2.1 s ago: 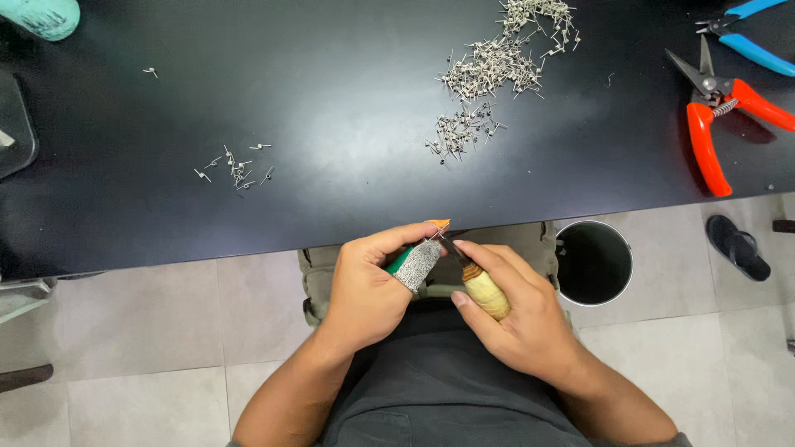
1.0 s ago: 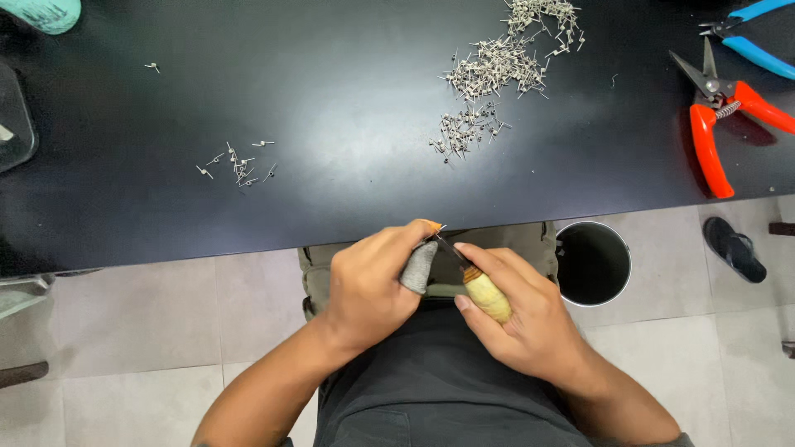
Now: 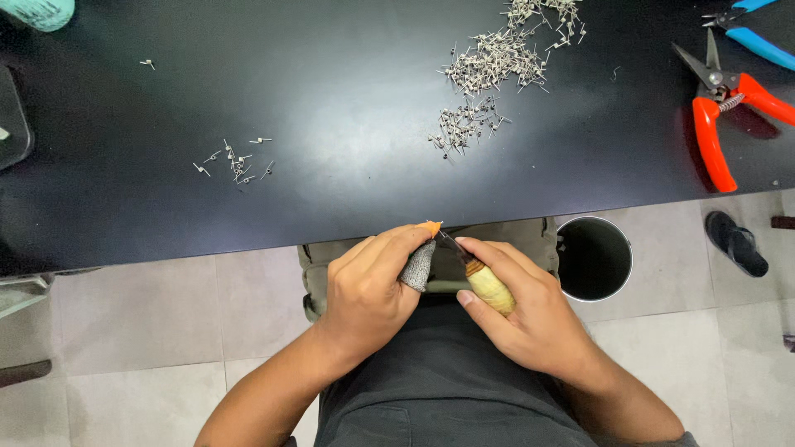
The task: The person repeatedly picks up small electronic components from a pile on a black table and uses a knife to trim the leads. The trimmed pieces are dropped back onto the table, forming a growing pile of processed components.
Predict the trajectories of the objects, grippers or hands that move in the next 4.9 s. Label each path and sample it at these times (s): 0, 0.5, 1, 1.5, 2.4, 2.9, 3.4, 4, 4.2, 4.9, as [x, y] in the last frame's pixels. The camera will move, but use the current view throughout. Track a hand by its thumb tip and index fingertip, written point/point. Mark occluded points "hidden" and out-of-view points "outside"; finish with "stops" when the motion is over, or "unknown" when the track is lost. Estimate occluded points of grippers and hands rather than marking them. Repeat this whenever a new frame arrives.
knife with cream wrapped handle: [481, 277] [483, 285] [485, 288] [482, 288] [477, 282] [476, 289] [484, 288] [474, 287] [472, 288] [468, 289]
small metal component with wire leads: [439, 226] [433, 234] [428, 242] [428, 236] hidden hidden [432, 252] [437, 240] [437, 238] [431, 238]
left hand: [411, 243]/[432, 232] [427, 242]/[438, 244] [420, 236]/[432, 235] [422, 257]/[436, 230] [391, 270]/[430, 230] [429, 241]/[432, 239] [398, 265]/[430, 257] [427, 262]/[441, 239] [424, 262]/[438, 240] [412, 257]/[427, 234]
right hand: [466, 294]/[459, 241] [466, 297]/[459, 250] [473, 306]/[470, 251] [466, 304]/[462, 252] [461, 301]/[455, 249] [466, 303]/[464, 251] [468, 306]/[465, 254] [459, 304]/[454, 251] stops

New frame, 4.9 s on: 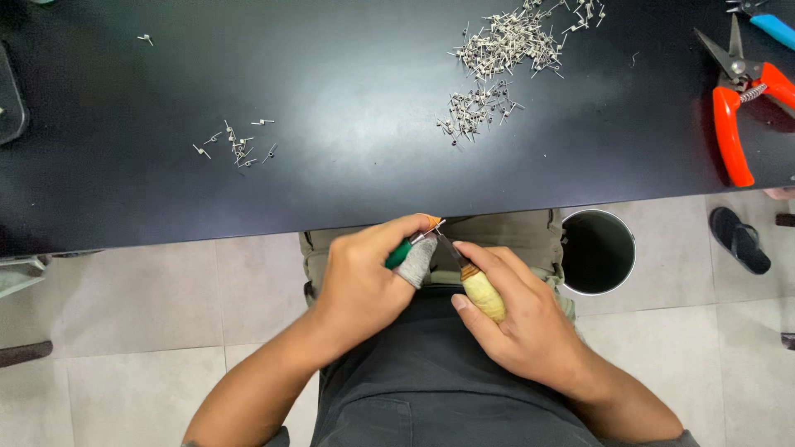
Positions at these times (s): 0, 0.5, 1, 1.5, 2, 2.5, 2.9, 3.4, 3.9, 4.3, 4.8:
knife with cream wrapped handle: [475, 281] [474, 281] [483, 278] [481, 284] [470, 287] [507, 312] [504, 345] [501, 304] [550, 112] [538, 90] [581, 219]
small green-handled pliers: [400, 255] [395, 252] [403, 258] [403, 267] [407, 297] [411, 334] [415, 371] [408, 352] [196, 178] [237, 204] hidden
small metal component with wire leads: [439, 227] [434, 229] [436, 230] [433, 239] [430, 279] [428, 329] [425, 379] [416, 348] hidden hidden hidden
left hand: [419, 247]/[435, 223] [416, 254]/[435, 227] [424, 245]/[427, 223] [421, 256]/[421, 235] [423, 258]/[420, 246] [418, 347]/[410, 336] [405, 391]/[409, 357] [402, 343]/[385, 356] [217, 147]/[185, 127] [268, 176]/[234, 143] [448, 255]/[488, 239]
right hand: [461, 299]/[459, 246] [460, 300]/[457, 247] [467, 296]/[463, 242] [467, 299]/[459, 248] [464, 294]/[453, 248] [498, 306]/[477, 297] [493, 334]/[459, 337] [501, 297]/[474, 289] [534, 136]/[541, 96] [525, 111]/[523, 84] [519, 227]/[542, 205]

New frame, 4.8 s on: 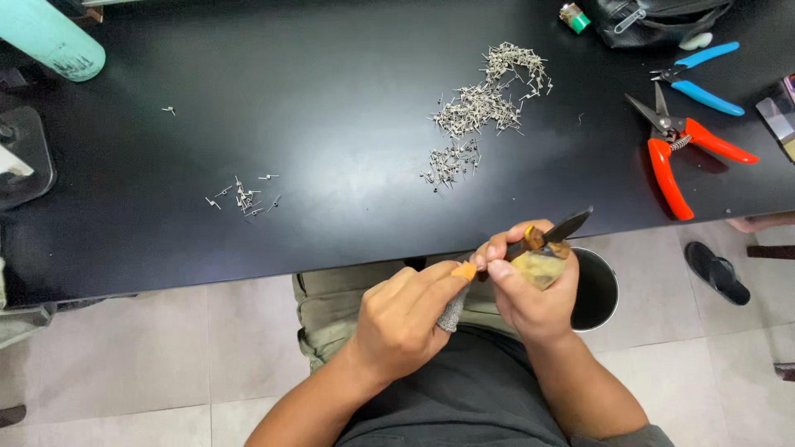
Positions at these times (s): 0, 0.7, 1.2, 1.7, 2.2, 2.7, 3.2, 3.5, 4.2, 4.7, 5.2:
knife with cream wrapped handle: [545, 252] [529, 271] [478, 299] [476, 300] [473, 299] [467, 300] [469, 303] [466, 303] [469, 304] [467, 312] [463, 314]
small green-handled pliers: hidden hidden [399, 279] [403, 282] [399, 282] [394, 282] [391, 279] [395, 283] hidden hidden [396, 303]
small metal component with wire leads: hidden hidden [432, 249] [441, 254] [434, 253] [429, 256] [427, 255] [433, 260] [427, 257] [419, 272] [421, 272]
left hand: [433, 286]/[466, 271] [455, 285]/[477, 262] [431, 271]/[434, 246] [424, 276]/[439, 250] [416, 273]/[433, 252] [418, 273]/[428, 259] [409, 281]/[425, 256] [417, 280]/[432, 262] [394, 281]/[421, 266] [419, 280]/[411, 267] [420, 283]/[415, 276]
right hand: [495, 261]/[512, 241] [481, 275]/[500, 253] [458, 315]/[459, 267] [461, 311]/[458, 267] [460, 310]/[455, 267] [454, 312]/[450, 269] [455, 319]/[450, 274] [452, 317]/[447, 271] [454, 319]/[448, 271] [456, 324]/[444, 280] [463, 316]/[450, 280]

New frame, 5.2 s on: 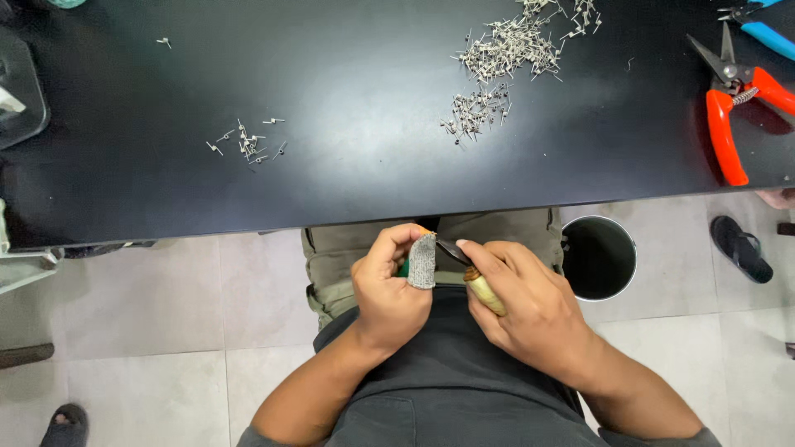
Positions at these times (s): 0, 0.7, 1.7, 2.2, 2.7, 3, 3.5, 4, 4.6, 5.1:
knife with cream wrapped handle: [477, 281] [509, 333] [535, 93] [545, 74] [560, 81] [501, 106] [555, 93] [559, 224] [492, 271] [488, 271]
small green-handled pliers: [405, 266] hidden [229, 173] [251, 179] [326, 189] [344, 188] [380, 217] [393, 231] [409, 247] [412, 250]
small pile of metal components: [477, 112] [477, 112] [477, 112] [477, 112] [477, 112] [466, 124] stops
left hand: [432, 246]/[428, 238] [415, 358]/[407, 368] [244, 146]/[222, 135] [279, 153]/[247, 121] [352, 169]/[337, 144] [371, 171]/[359, 149] [407, 202]/[406, 178] [453, 261]/[488, 241] [439, 242]/[443, 213] [444, 245]/[453, 218]
right hand: [476, 283]/[465, 245] [495, 339]/[466, 334] [518, 125]/[531, 84] [516, 106]/[522, 63] [522, 119]/[521, 75] [500, 125]/[493, 103] [507, 117]/[524, 84] [498, 242]/[518, 222] [471, 287]/[471, 233] [469, 282]/[467, 233]

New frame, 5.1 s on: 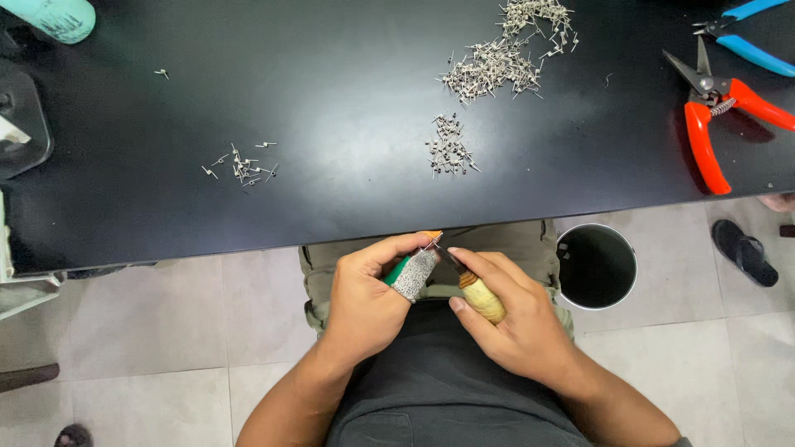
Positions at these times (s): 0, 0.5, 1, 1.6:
left hand: [429, 264]/[438, 237] [402, 259]/[427, 239] [424, 258]/[433, 252] [409, 263]/[433, 245]

